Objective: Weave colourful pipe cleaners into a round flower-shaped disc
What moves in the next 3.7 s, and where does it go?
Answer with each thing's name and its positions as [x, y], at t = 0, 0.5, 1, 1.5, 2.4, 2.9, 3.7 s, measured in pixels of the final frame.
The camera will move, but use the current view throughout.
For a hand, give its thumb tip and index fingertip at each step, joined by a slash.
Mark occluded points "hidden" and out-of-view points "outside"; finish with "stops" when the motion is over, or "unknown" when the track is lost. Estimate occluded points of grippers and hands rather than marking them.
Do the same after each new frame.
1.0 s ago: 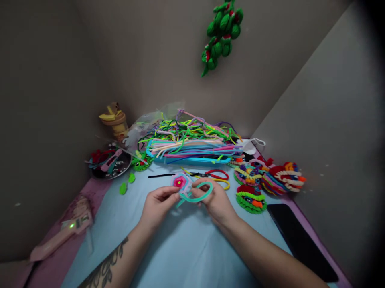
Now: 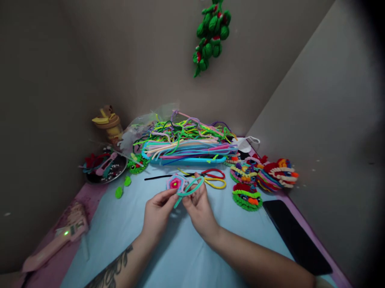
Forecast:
teal pipe cleaner: [196, 187] [193, 184] [196, 184] [161, 228] [184, 237] [188, 251] [199, 191]
left hand: [178, 196]/[176, 190] [178, 195]/[176, 190] [178, 196]/[176, 190] [171, 190]/[169, 186] [178, 199]/[178, 194] [178, 200]/[180, 194] [177, 196]/[176, 191]
right hand: [183, 195]/[195, 174] [178, 202]/[184, 185] [185, 194]/[187, 190] [171, 246]/[164, 251] [185, 192]/[183, 192] [183, 194]/[186, 199] [180, 202]/[179, 202]

